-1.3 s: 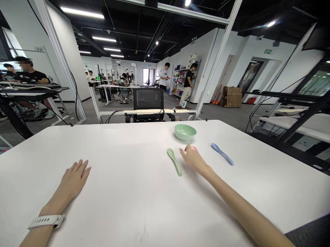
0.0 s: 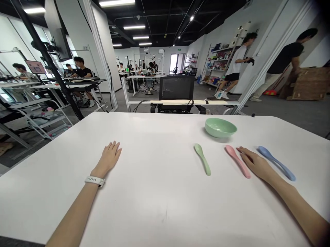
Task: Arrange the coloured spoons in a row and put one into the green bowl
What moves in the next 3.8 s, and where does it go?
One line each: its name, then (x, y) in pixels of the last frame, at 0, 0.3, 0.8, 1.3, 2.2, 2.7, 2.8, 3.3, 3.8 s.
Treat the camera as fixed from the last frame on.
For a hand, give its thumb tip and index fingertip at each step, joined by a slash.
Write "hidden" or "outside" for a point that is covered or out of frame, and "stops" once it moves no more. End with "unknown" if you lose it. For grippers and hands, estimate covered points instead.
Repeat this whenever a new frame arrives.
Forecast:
blue plastic spoon: (276, 162) (269, 156) (273, 151) (228, 130) (227, 131) (227, 131) (227, 131) (222, 130) (225, 118)
right hand: (241, 154)/(235, 150) (274, 154)/(276, 149) (278, 153)/(273, 150) (232, 127)/(228, 128) (253, 159)/(244, 153) (247, 160)/(241, 151) (249, 155)/(243, 145) (224, 127)/(221, 129) (226, 122)/(225, 117)

